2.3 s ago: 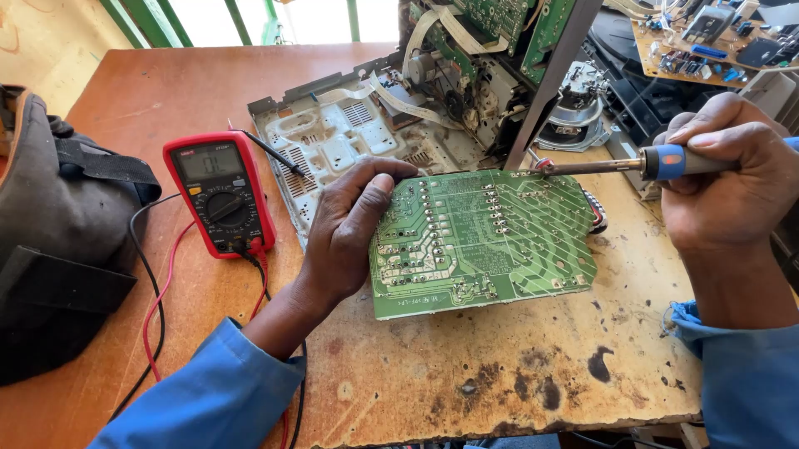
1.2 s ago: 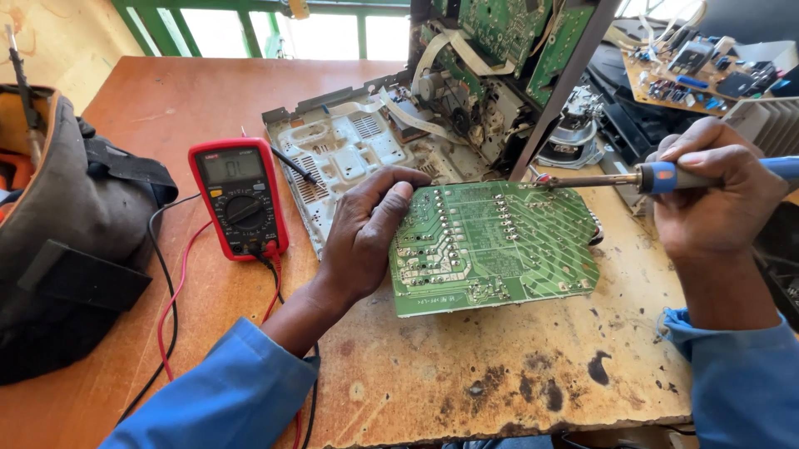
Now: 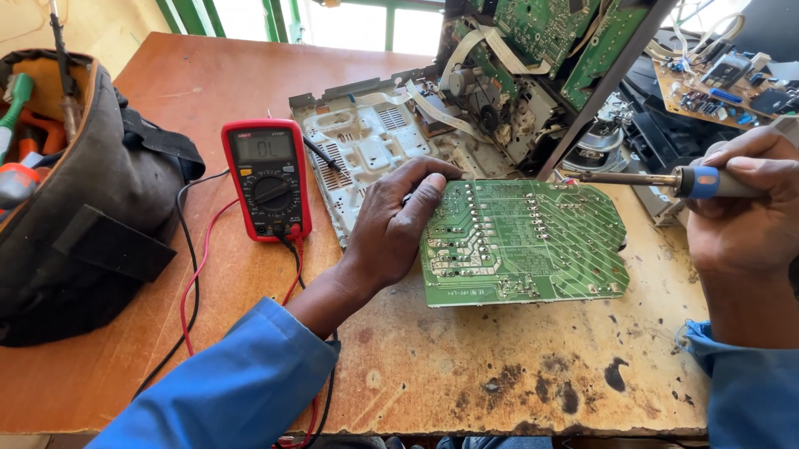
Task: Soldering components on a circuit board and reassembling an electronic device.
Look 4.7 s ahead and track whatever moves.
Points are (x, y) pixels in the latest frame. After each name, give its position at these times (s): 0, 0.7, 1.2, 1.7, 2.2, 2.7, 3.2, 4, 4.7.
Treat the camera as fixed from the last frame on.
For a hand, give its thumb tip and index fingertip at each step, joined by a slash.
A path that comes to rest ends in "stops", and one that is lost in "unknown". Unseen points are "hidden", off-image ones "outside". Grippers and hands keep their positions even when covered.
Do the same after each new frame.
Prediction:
soldering iron with blue handle: (699, 182) (696, 194) (703, 211) (703, 218) (700, 219) (692, 221) (686, 222) (722, 218) (727, 222)
right hand: (742, 169)/(721, 174) (737, 176)/(723, 182) (754, 213)/(735, 217) (743, 217)/(735, 228) (741, 215)/(726, 212) (725, 221)/(720, 209) (726, 231)/(722, 207) (773, 213)/(762, 222) (768, 212)/(754, 209)

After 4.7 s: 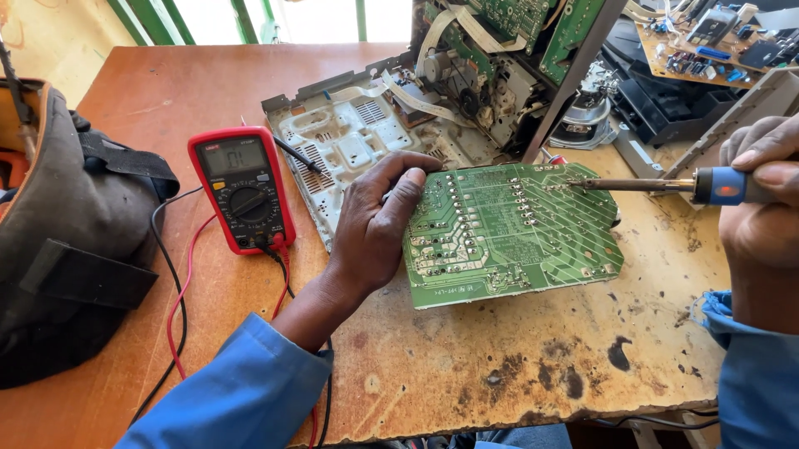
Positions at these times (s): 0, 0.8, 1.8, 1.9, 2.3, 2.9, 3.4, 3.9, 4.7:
soldering iron with blue handle: (720, 186) (716, 193) (714, 194) (713, 194) (713, 195) (704, 192) stops
right hand: (761, 171)/(747, 170) (745, 177)/(739, 176) (759, 191)/(743, 179) (758, 191)/(738, 179) (763, 197)/(742, 180) (756, 187)/(740, 169) (749, 191)/(742, 174) (750, 195)/(738, 181) (749, 192)/(736, 183)

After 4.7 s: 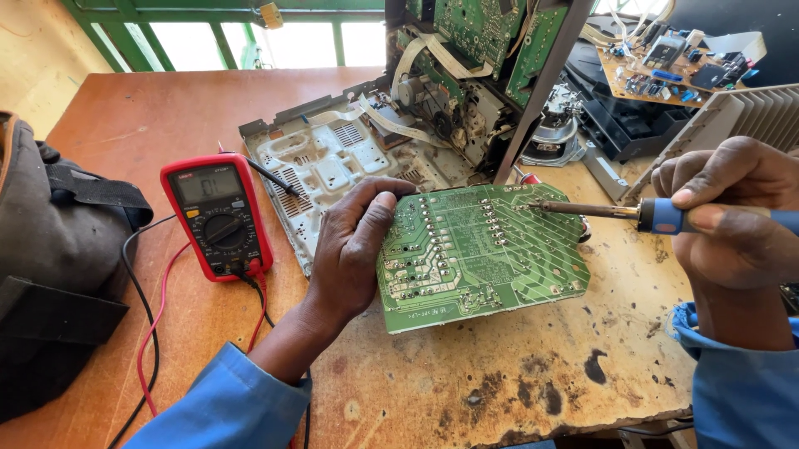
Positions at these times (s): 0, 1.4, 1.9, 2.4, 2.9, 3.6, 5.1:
soldering iron with blue handle: (660, 216) (656, 212) (652, 212) (653, 213) (651, 215) (648, 211) (642, 208)
right hand: (698, 212)/(687, 203) (693, 208)/(688, 188) (691, 208)/(681, 194) (693, 211)/(679, 197) (693, 211)/(678, 196) (691, 208)/(679, 189) (684, 199)/(667, 191)

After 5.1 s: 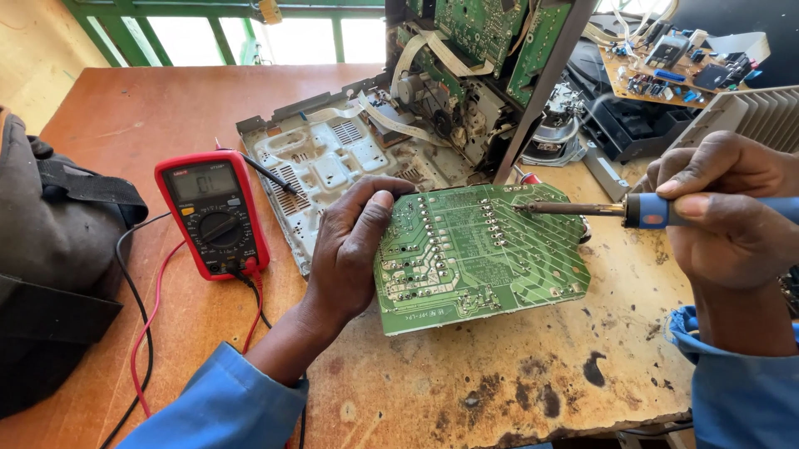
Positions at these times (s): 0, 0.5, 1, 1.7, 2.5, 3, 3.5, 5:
soldering iron with blue handle: (645, 211) (646, 213) (645, 211) (662, 192) (611, 178) (612, 197) (613, 201) (613, 208)
left hand: (387, 195)/(417, 197) (387, 196)/(416, 196) (387, 196)/(417, 196) (359, 177)/(404, 189) (350, 172)/(399, 192) (365, 176)/(403, 195) stops
right hand: (688, 203)/(671, 194) (689, 202)/(671, 198) (695, 207)/(670, 187) (716, 163)/(691, 174) (637, 186)/(622, 154) (642, 182)/(614, 170) (650, 187)/(622, 173) (650, 198)/(628, 175)

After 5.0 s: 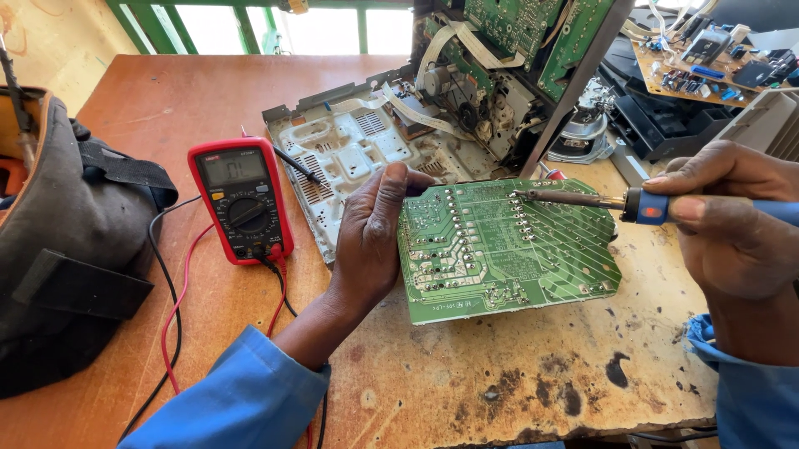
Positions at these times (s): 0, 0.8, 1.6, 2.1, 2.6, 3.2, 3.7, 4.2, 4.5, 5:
soldering iron with blue handle: (645, 207) (671, 201) (657, 209) (652, 213) (651, 218) (650, 219) (649, 218) (648, 220) (649, 220) (667, 214)
right hand: (686, 198)/(663, 174) (710, 192)/(683, 170) (698, 197)/(671, 174) (689, 203)/(666, 183) (685, 215)/(667, 190) (684, 219)/(667, 190) (687, 218)/(666, 188) (686, 217)/(663, 188) (688, 217)/(664, 190) (710, 217)/(693, 182)

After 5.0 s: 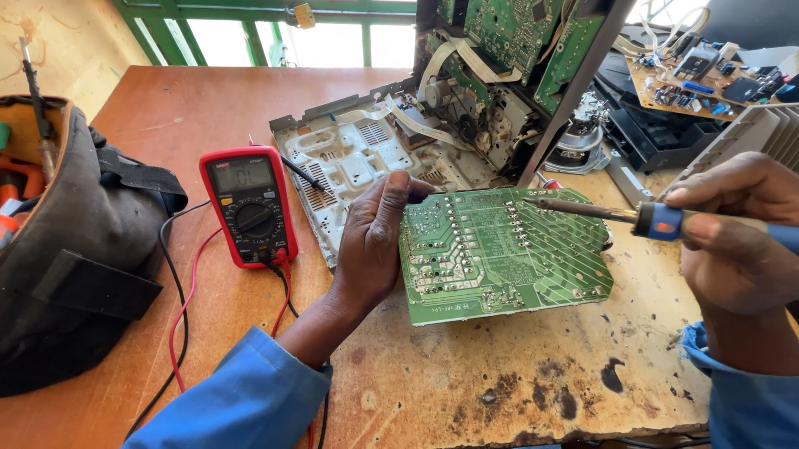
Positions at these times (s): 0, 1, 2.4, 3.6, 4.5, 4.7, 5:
soldering iron with blue handle: (658, 222) (648, 229) (645, 231) (645, 231) (657, 231) (656, 236) (655, 244)
right hand: (698, 225)/(683, 192) (683, 225)/(668, 204) (678, 243)/(663, 216) (678, 241)/(664, 216) (691, 230)/(672, 215) (686, 242)/(677, 225) (686, 260)/(675, 235)

